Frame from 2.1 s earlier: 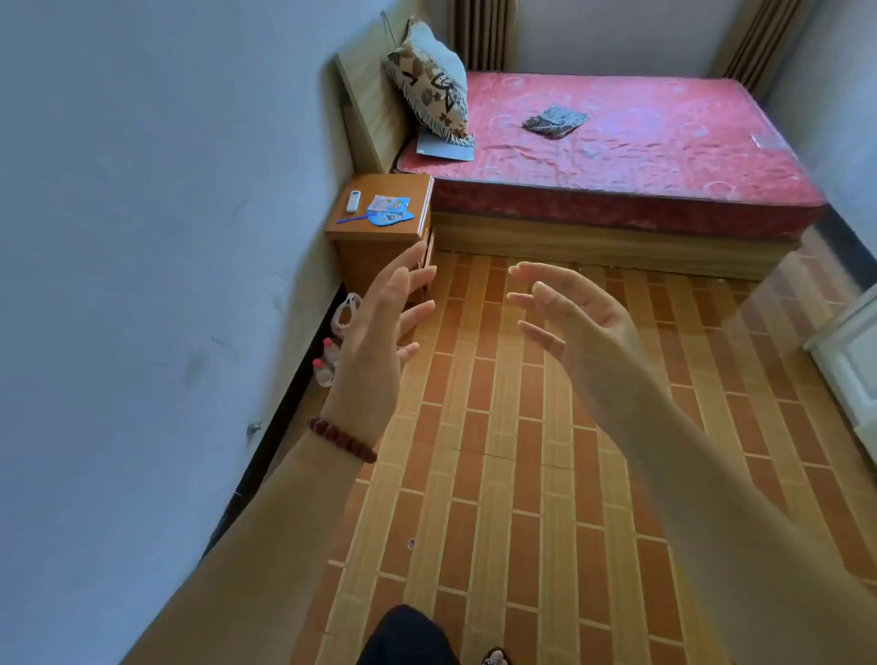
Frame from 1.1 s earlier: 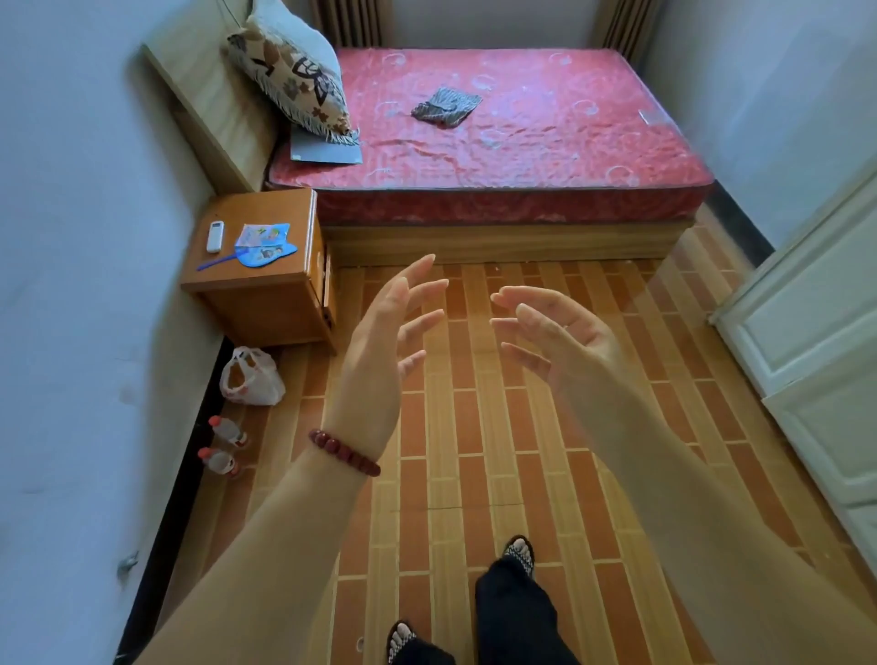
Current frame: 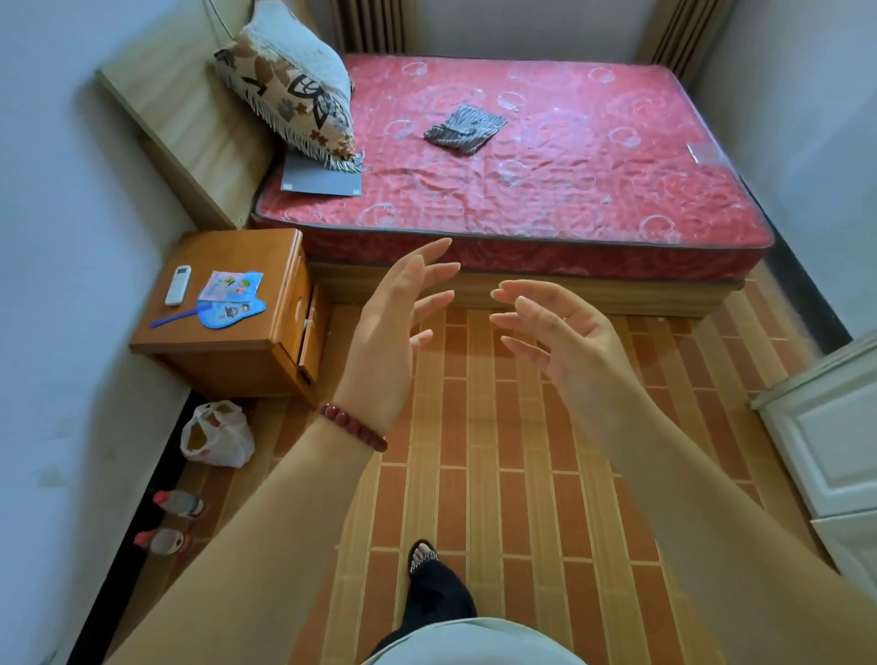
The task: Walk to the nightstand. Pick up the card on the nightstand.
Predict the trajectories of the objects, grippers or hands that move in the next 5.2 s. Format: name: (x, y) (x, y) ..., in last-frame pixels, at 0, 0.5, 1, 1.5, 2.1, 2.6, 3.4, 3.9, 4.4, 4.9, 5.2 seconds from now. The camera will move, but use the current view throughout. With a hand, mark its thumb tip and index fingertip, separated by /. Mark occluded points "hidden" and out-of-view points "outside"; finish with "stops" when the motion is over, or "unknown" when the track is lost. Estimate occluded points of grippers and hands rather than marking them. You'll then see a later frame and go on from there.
left hand: (423, 255)/(461, 237) (423, 139)/(452, 142) (470, 54)/(485, 61) (434, 35)/(448, 40) outside (265, 1)/(278, 4) (183, 23)/(190, 32) (86, 54)/(96, 59) (68, 105)/(78, 109) (131, 181)/(145, 186) (174, 240)/(191, 245)
right hand: (512, 303)/(497, 286) (494, 181)/(481, 176) (524, 96)/(515, 90) (492, 60)/(481, 63) (376, 4)/(368, 8) (311, 15)/(303, 13) (217, 33)/(208, 33) (125, 53)/(116, 53) (104, 101)/(98, 100) (159, 164)/(159, 182) (198, 216)/(199, 232)

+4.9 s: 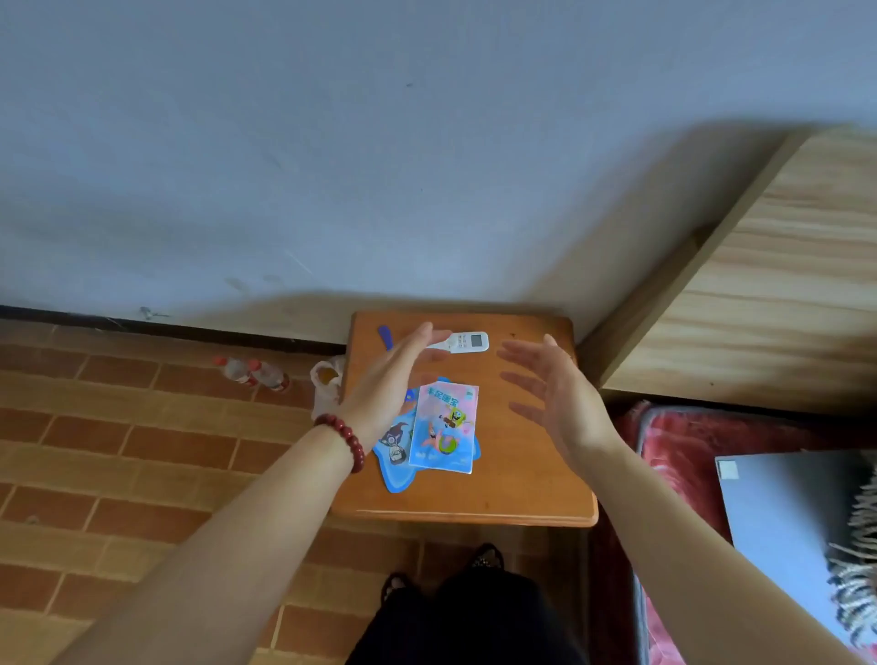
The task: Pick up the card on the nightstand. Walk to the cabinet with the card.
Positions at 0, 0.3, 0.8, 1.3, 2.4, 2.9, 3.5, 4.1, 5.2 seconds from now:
pink and blue SpongeBob card: (445, 428) (445, 428) (445, 428) (443, 428) (456, 403) (462, 328) (349, 285) (189, 270) hidden
left hand: (428, 319)/(459, 330) (415, 375)/(443, 387) (411, 384)/(427, 394) (415, 376)/(428, 391) (420, 352)/(430, 368) (395, 231)/(445, 274) (162, 144)/(277, 209) outside/(44, 211) unknown
right hand: (540, 333)/(499, 341) (510, 385)/(477, 391) (494, 397)/(468, 404) (493, 395)/(470, 402) (475, 387)/(458, 380) (536, 275)/(499, 268) (434, 201)/(410, 158) (251, 159)/(197, 105) unknown

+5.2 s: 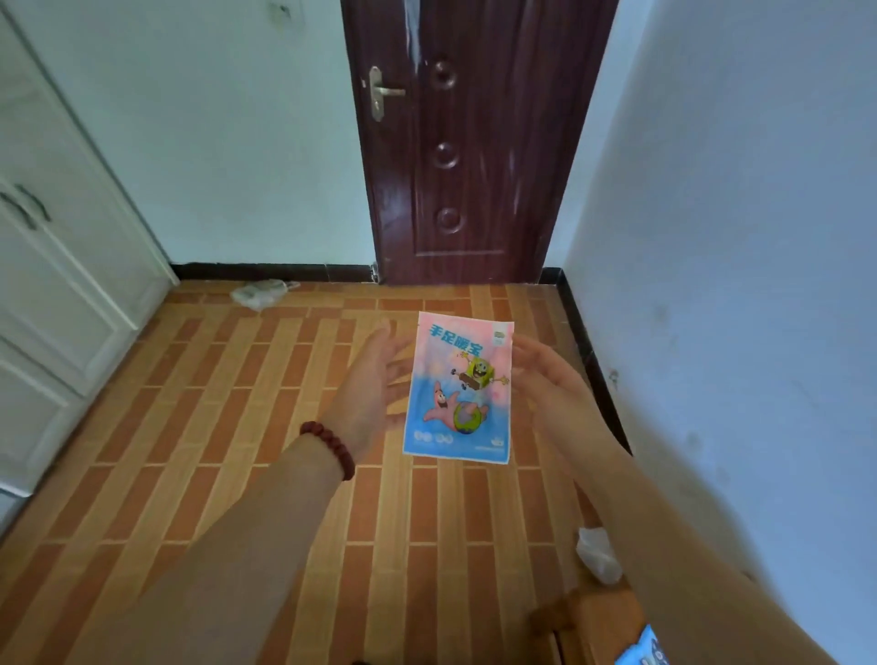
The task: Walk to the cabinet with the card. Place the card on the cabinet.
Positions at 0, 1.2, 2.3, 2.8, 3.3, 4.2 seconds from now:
pink and blue SpongeBob card: (459, 387) (17, 241) outside outside outside outside
left hand: (384, 320)/(422, 335) outside outside outside outside outside
right hand: (501, 354)/(499, 338) (48, 216)/(34, 202) outside outside outside outside

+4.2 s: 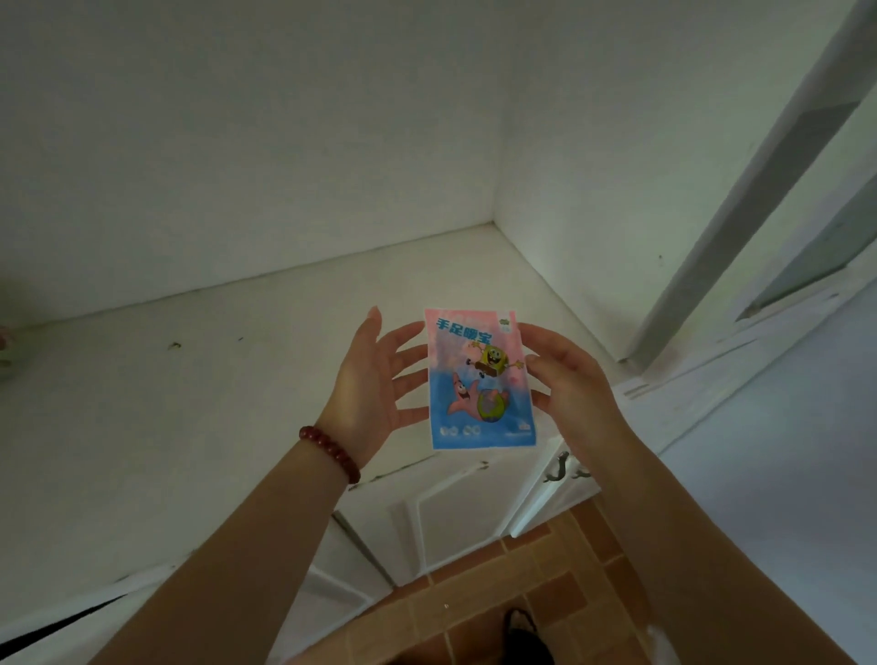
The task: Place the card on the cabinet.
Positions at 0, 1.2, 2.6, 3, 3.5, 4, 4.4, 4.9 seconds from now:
pink and blue SpongeBob card: (478, 378) (515, 348) (502, 320) (503, 318) (501, 311) (494, 299) (484, 281) (481, 259)
left hand: (378, 312)/(426, 328) (515, 369)/(491, 323) (507, 369)/(494, 330) (511, 372)/(499, 327) (513, 360)/(496, 326) (506, 346)/(489, 313) (497, 325)/(483, 295) (493, 295)/(481, 270)
right hand: (522, 365)/(509, 333) (529, 358)/(517, 315) (521, 351)/(510, 320) (522, 359)/(508, 323) (520, 356)/(509, 317) (514, 340)/(501, 305) (506, 317)/(492, 289) (498, 293)/(487, 271)

